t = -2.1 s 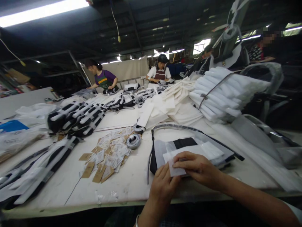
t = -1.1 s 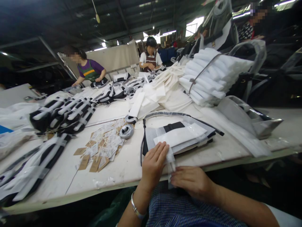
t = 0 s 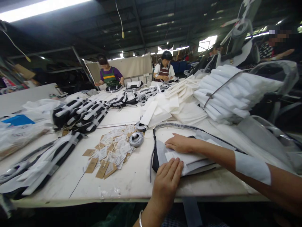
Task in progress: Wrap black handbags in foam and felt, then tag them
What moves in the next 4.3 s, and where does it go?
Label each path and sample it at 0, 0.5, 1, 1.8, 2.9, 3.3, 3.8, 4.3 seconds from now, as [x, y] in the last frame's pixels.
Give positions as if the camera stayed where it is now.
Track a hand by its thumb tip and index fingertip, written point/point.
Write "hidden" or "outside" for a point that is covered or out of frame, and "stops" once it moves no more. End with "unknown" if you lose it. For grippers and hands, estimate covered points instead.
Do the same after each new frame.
black handbag in felt wrap: [189, 154] [188, 155] [188, 154] [187, 157] [196, 158] [196, 153] [193, 155] [192, 157]
thin gray felt strip: [192, 209] [192, 209] [192, 209] [192, 209] outside outside [207, 218] [206, 222]
left hand: [179, 175]/[182, 164] [180, 175]/[184, 166] [180, 177]/[183, 168] [179, 177]/[182, 169] [180, 178]/[184, 170] [180, 178]/[184, 169] [185, 190]/[183, 169] [179, 180]/[183, 171]
right hand: [166, 147]/[167, 151] [165, 142]/[163, 144] [168, 139]/[169, 143] [165, 144]/[162, 146] [201, 221]/[188, 216] outside/[198, 226] [209, 205]/[193, 201] [209, 208]/[193, 207]

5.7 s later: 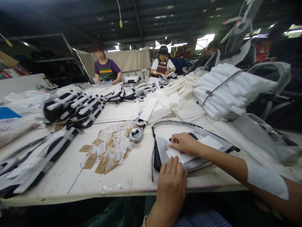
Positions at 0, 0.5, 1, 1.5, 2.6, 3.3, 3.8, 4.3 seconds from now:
piece of clear tape: hidden hidden hidden [287, 129] outside outside hidden hidden
right hand: [170, 145]/[174, 147] [199, 136]/[196, 134] [291, 130]/[288, 138] [293, 126]/[293, 132] outside outside unknown

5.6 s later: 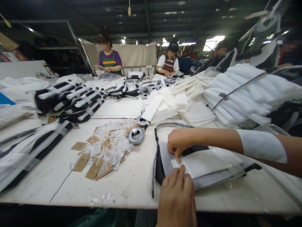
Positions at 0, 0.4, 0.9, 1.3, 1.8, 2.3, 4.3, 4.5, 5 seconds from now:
black handbag in felt wrap: [201, 166] [200, 164] [200, 160] [200, 162] [200, 162] [199, 164] [235, 178] [277, 208] hidden
thin gray felt strip: [178, 164] [178, 163] [178, 159] [178, 159] [177, 156] [178, 159] hidden hidden hidden
piece of clear tape: [179, 163] [178, 161] [176, 155] [175, 155] [174, 152] [174, 154] hidden hidden hidden
left hand: [190, 191]/[191, 177] [191, 187]/[191, 175] [193, 186]/[189, 174] [193, 187]/[189, 174] [193, 187]/[190, 174] [192, 188]/[191, 174] [174, 150]/[179, 132] [223, 155]/[230, 155] [256, 193]/[241, 195]
right hand: [177, 161]/[178, 154] [178, 162]/[177, 152] [173, 156]/[175, 150] [172, 155]/[172, 147] [170, 149]/[170, 146] [176, 162]/[167, 147] unknown

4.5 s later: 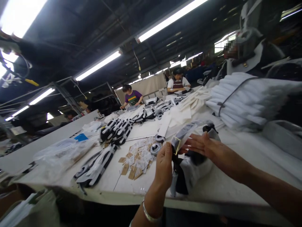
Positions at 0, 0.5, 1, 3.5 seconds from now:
black handbag in felt wrap: [193, 161] [194, 165] [194, 170] [184, 160]
left hand: [168, 143]/[181, 145] [173, 151]/[182, 158] [171, 148]/[175, 148] [181, 138]/[187, 139]
right hand: [202, 133]/[185, 136] [185, 141]/[174, 134] [178, 153]/[170, 138] [203, 145]/[195, 140]

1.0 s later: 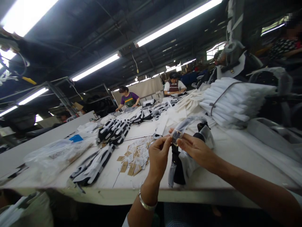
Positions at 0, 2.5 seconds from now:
black handbag in felt wrap: [190, 154] [182, 149]
left hand: [171, 138]/[174, 139] [179, 128]/[184, 130]
right hand: [177, 140]/[169, 130] [198, 138]/[190, 134]

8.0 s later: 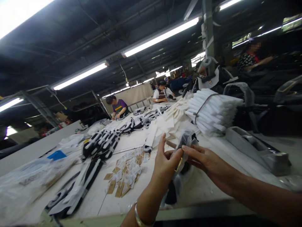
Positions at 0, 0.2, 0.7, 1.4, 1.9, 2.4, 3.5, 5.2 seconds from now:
black handbag in felt wrap: [180, 169] [180, 170] [182, 171] [191, 169] [189, 169] [188, 170] [196, 157] [189, 164]
beige paper strip: [172, 144] [171, 146] [186, 157] [182, 154] [180, 152] [178, 152] [182, 153] [177, 151]
left hand: [182, 148]/[165, 136] [183, 148]/[160, 136] [181, 150]/[164, 134] [182, 155]/[179, 144] [180, 153]/[181, 147] [180, 152]/[171, 145] [182, 168]/[186, 151] [179, 149]/[170, 145]
right hand: [184, 147]/[178, 151] [185, 148]/[180, 152] [195, 154]/[187, 152] [187, 153]/[183, 152] [183, 154]/[184, 156] [184, 155]/[184, 153] [187, 156]/[186, 154] [290, 153]/[285, 157]

